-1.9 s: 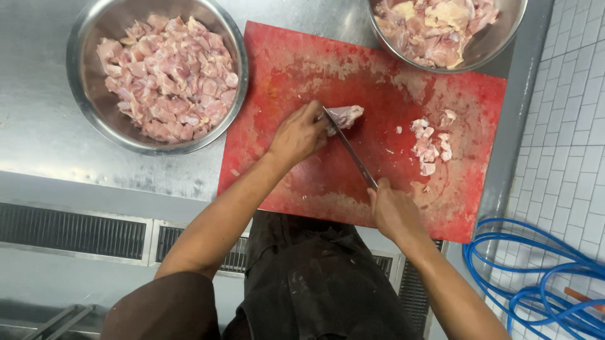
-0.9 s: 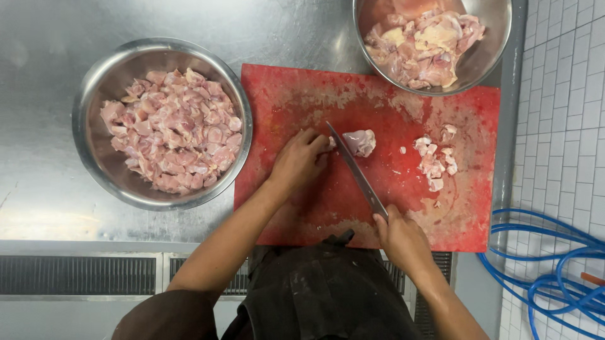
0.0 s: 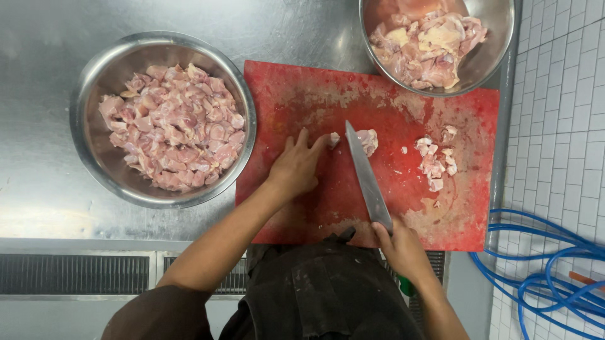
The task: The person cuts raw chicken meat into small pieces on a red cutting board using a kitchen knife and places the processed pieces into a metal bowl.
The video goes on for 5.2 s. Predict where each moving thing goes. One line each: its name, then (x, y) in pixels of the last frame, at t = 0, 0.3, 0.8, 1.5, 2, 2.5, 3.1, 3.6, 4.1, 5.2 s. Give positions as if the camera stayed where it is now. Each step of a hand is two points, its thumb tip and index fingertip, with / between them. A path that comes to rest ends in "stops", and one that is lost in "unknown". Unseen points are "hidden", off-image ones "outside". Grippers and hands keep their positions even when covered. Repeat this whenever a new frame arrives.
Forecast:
kitchen knife with green handle: (374, 198) (383, 196) (398, 195) (406, 205) (380, 201) (366, 184) (374, 203) (353, 184) (403, 203) (390, 213)
raw chicken chunk: (366, 143) (366, 143) (366, 143) (373, 135) (355, 146) (354, 147) (370, 147) stops
left hand: (310, 169)/(325, 137) (342, 144)/(344, 140) (223, 114)/(202, 89) (363, 147)/(370, 136) (339, 167)/(344, 157) (335, 174)/(347, 159) (332, 177)/(332, 165) (328, 170)/(332, 156) (343, 169)/(345, 160) (361, 157)/(363, 149)
right hand: (375, 224)/(381, 223) (380, 225)/(386, 232) (393, 222)/(397, 228) (399, 231)/(400, 233) (396, 235)/(405, 231) (377, 203)/(388, 204) (390, 235)/(398, 230) (362, 210)/(374, 214) (399, 230)/(404, 234) (390, 240)/(391, 240)

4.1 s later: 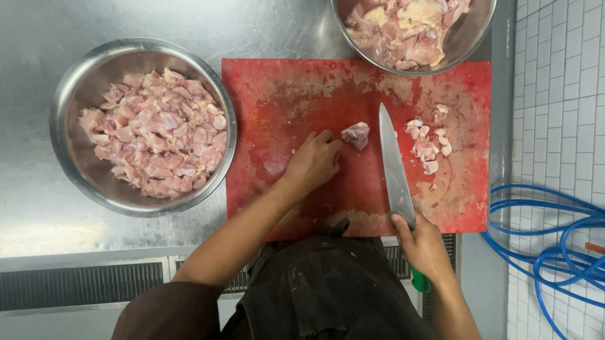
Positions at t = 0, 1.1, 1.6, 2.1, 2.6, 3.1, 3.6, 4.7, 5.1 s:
kitchen knife with green handle: (398, 189) (386, 201) (380, 195) (359, 172) (384, 193) (399, 198) (386, 194) (360, 197) (386, 193)
raw chicken chunk: (355, 135) (356, 134) (350, 136) (341, 128) (346, 128) (346, 133) (335, 152) (332, 145) (339, 148)
left hand: (334, 160)/(334, 151) (350, 147)/(352, 139) (339, 152)/(345, 141) (324, 137)/(321, 133) (209, 104)/(193, 94) (348, 130)/(340, 122) (329, 169)/(330, 158) (199, 133)/(192, 122) (340, 157)/(339, 134)
right hand: (396, 216)/(401, 220) (388, 228)/(390, 227) (391, 219)/(397, 218) (368, 195)/(377, 197) (391, 225)/(395, 217) (397, 226)/(398, 223) (394, 225)/(398, 222) (372, 220)/(378, 217) (389, 223)/(392, 215)

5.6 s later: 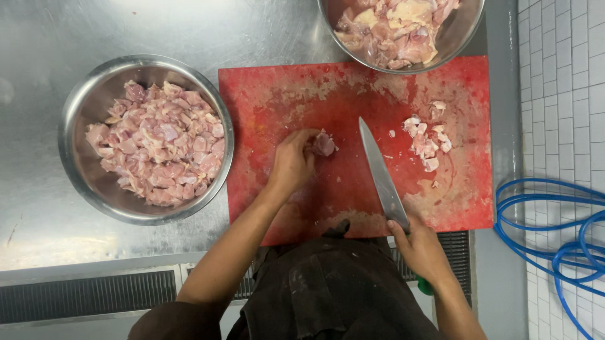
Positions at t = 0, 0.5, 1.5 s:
kitchen knife with green handle: (389, 195) (375, 194) (370, 197)
left hand: (309, 150)/(318, 132) (317, 165)/(322, 150) (301, 140)/(303, 132)

